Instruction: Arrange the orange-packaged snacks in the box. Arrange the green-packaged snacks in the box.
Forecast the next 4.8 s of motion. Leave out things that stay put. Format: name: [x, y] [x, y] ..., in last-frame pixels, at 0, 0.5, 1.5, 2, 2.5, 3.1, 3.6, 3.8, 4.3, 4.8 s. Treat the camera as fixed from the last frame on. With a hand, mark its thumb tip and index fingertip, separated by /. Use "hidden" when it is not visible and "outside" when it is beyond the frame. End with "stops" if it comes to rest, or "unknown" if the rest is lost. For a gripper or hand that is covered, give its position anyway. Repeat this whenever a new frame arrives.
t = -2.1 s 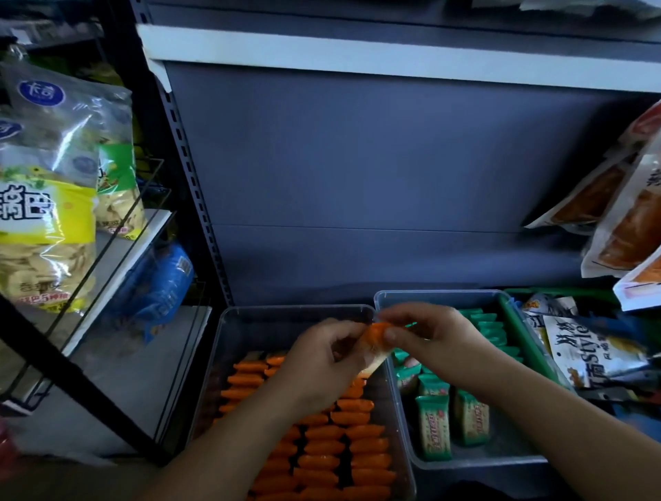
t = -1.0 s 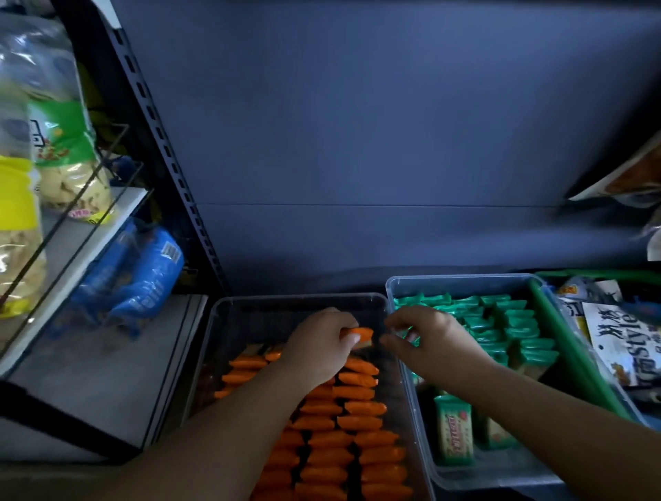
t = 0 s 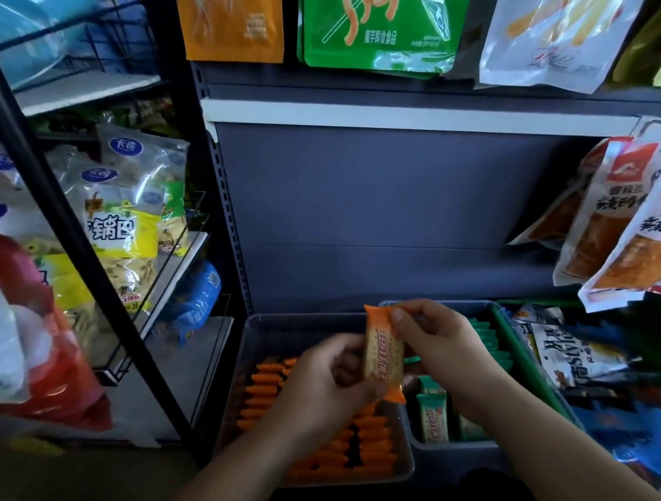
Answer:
orange snack packet: [383, 352] [365, 341] [364, 364] [374, 335] [358, 332] [354, 326] [353, 350] [363, 358] stops
green snack packet: [433, 417] [433, 417] [433, 417] [433, 417] [433, 417] [433, 417] [433, 417] [433, 417] [436, 417] [450, 400]
left hand: [390, 386]/[385, 346] [381, 369]/[371, 315] [347, 320]/[350, 335] [371, 359]/[370, 332] [365, 356]/[368, 336] [340, 355]/[338, 319] [342, 354]/[337, 325] [372, 368]/[367, 349] [408, 392]/[407, 380] [411, 383]/[407, 372]
right hand: [395, 313]/[387, 318] [380, 317]/[381, 329] [367, 336]/[359, 329] [392, 311]/[388, 317] [374, 324]/[376, 317] [369, 316]/[365, 315] [358, 339]/[358, 339] [393, 349]/[396, 351] [429, 410]/[433, 378] [442, 398]/[446, 374]

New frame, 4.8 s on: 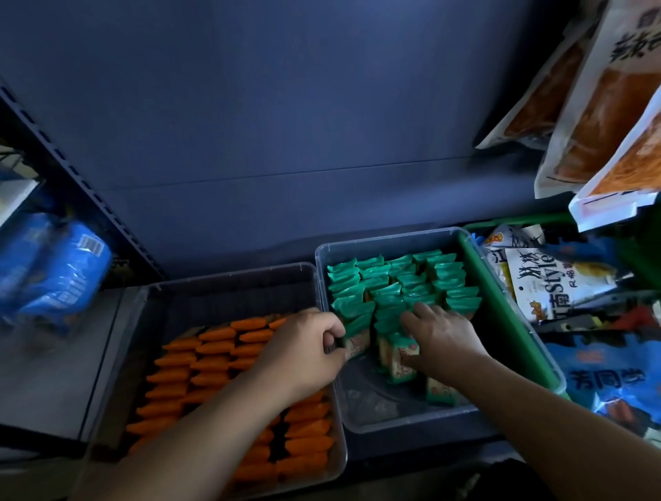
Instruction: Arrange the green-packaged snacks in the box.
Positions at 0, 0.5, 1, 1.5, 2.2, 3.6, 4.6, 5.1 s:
green snack packet: [357, 335] [357, 335] [349, 321] [348, 394] [392, 293] [384, 306] [376, 318] [384, 336]
left hand: [349, 349]/[345, 335] [334, 339]/[331, 329] [319, 326]/[318, 314] [328, 335]/[321, 330] [394, 324]/[388, 300] [371, 297]/[367, 274] [405, 348]/[368, 300] [371, 334]/[382, 311]
right hand: [395, 355]/[401, 325] [356, 342]/[364, 308] [353, 321]/[356, 295] [342, 339]/[341, 331] [411, 256]/[418, 261] [392, 272]/[397, 260] [379, 287]/[401, 289] [403, 319]/[408, 308]

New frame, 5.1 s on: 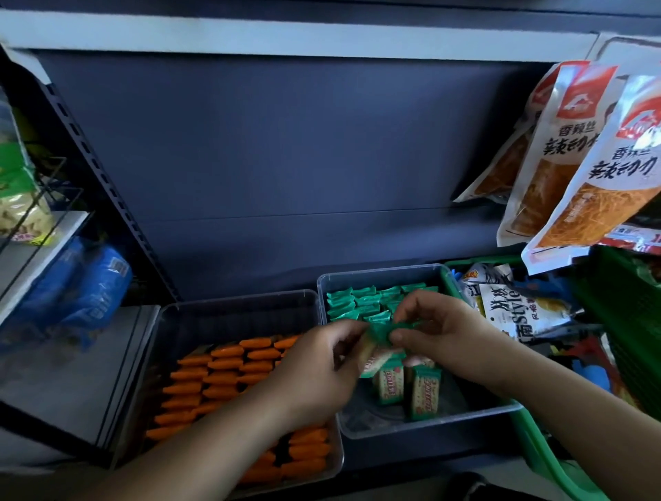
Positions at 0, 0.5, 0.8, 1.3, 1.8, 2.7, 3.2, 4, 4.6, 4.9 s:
green snack packet: [379, 351] [356, 412] [366, 424] stops
green snack packet: hidden [346, 347] [346, 347] [346, 342] [341, 335] [371, 308] [381, 319] [364, 331] [377, 319] [364, 325]
left hand: [368, 350]/[377, 333] [333, 381]/[339, 345] [331, 381]/[333, 354] [322, 340]/[315, 310] [336, 329]/[335, 301] [369, 340]/[365, 315] [371, 341]/[362, 317] [361, 296]/[360, 317] [381, 352]/[363, 315] [373, 346]/[359, 337]
right hand: [393, 339]/[397, 330] [372, 414]/[366, 410] [365, 399]/[366, 411] [350, 342]/[347, 318] [349, 337]/[348, 316] [397, 277]/[394, 284] [397, 291]/[401, 297] [377, 315]/[370, 297] [391, 298]/[400, 303] [382, 315]/[380, 300]

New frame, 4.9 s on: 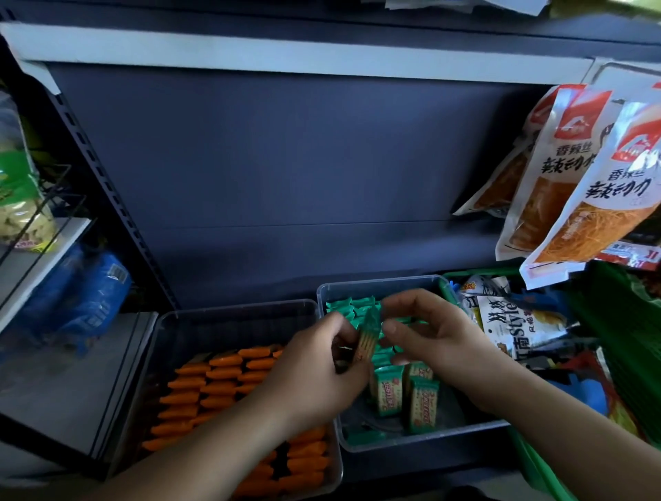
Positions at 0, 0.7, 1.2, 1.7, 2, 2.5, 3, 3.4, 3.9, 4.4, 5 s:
green snack packet: [367, 339] [355, 425] [361, 425] stops
green snack packet: hidden [341, 348] [341, 348] [345, 338] [338, 338] [353, 377] [364, 344] [377, 325] [349, 326] [361, 352] [380, 329]
left hand: [375, 359]/[361, 350] [327, 391]/[329, 374] [318, 355]/[319, 347] [314, 340]/[314, 328] [326, 336]/[324, 308] [344, 353]/[344, 341] [350, 315]/[354, 310] [370, 352]/[371, 333] [368, 338]/[341, 330] [346, 306]/[343, 332] [368, 370]/[365, 326]
right hand: [384, 328]/[382, 313] [359, 424]/[357, 423] [347, 351]/[353, 343] [350, 344]/[346, 326] [333, 330]/[336, 311] [363, 344]/[354, 334] [373, 304]/[367, 309] [385, 297]/[379, 293] [369, 315]/[358, 299] [364, 333]/[357, 322] [391, 298]/[396, 306]

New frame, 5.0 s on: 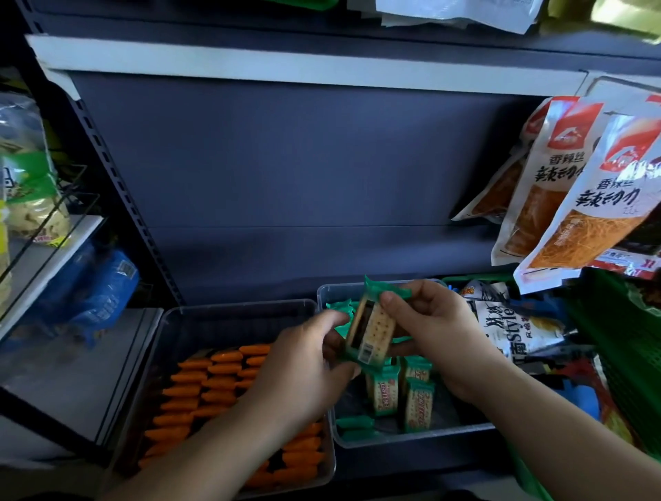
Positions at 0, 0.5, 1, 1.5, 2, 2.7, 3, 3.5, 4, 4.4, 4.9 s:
green snack packet: [373, 326] [361, 359] [352, 393] [352, 409] stops
green snack packet: hidden hidden [335, 339] [335, 339] [339, 335] [315, 377] [327, 368] [364, 310] [351, 329] [350, 325] [358, 340]
left hand: [361, 366]/[359, 325] [355, 361]/[361, 354] [311, 374]/[315, 355] [317, 364]/[319, 345] [309, 334]/[309, 314] [321, 336]/[320, 332] [322, 320]/[326, 325] [360, 340]/[360, 318] [380, 351]/[347, 328] [354, 331]/[348, 329] [355, 316]/[352, 314]
right hand: [384, 298]/[390, 306] [373, 324]/[364, 320] [352, 382]/[352, 384] [347, 368]/[355, 377] [345, 332]/[340, 317] [327, 354]/[330, 330] [345, 332]/[335, 326] [383, 289]/[379, 286] [368, 311]/[376, 310] [368, 321]/[358, 299] [367, 320]/[367, 311]

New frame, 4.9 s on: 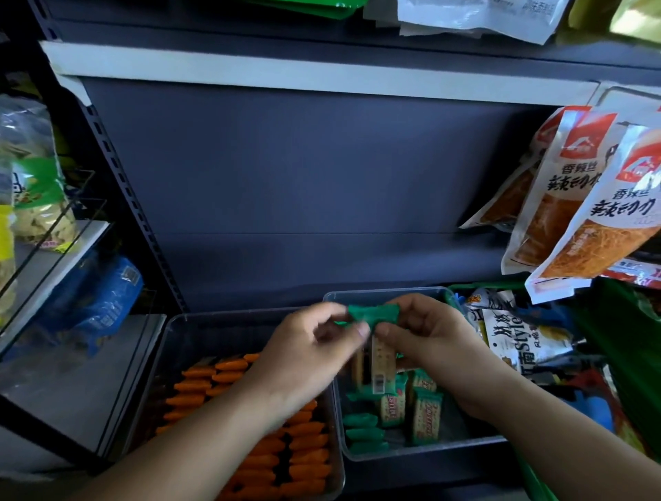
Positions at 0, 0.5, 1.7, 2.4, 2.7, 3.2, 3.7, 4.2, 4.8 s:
green snack packet: [373, 352] [385, 334] [356, 407] stops
green snack packet: hidden hidden [339, 339] [342, 336] [342, 321] [314, 390] [357, 368] [383, 324] [358, 336]
left hand: [369, 327]/[365, 324] [388, 380]/[373, 334] [329, 372]/[331, 349] [309, 336]/[309, 321] [309, 327]/[310, 314] [330, 339]/[328, 331] [362, 320]/[367, 336] [378, 359]/[382, 343] [386, 359]/[357, 337]
right hand: [380, 330]/[380, 322] [392, 317]/[403, 321] [352, 394]/[350, 398] [358, 348]/[355, 334] [353, 319]/[354, 310] [348, 348]/[341, 327] [373, 336]/[374, 327] [399, 307]/[397, 296] [378, 328]/[372, 310]

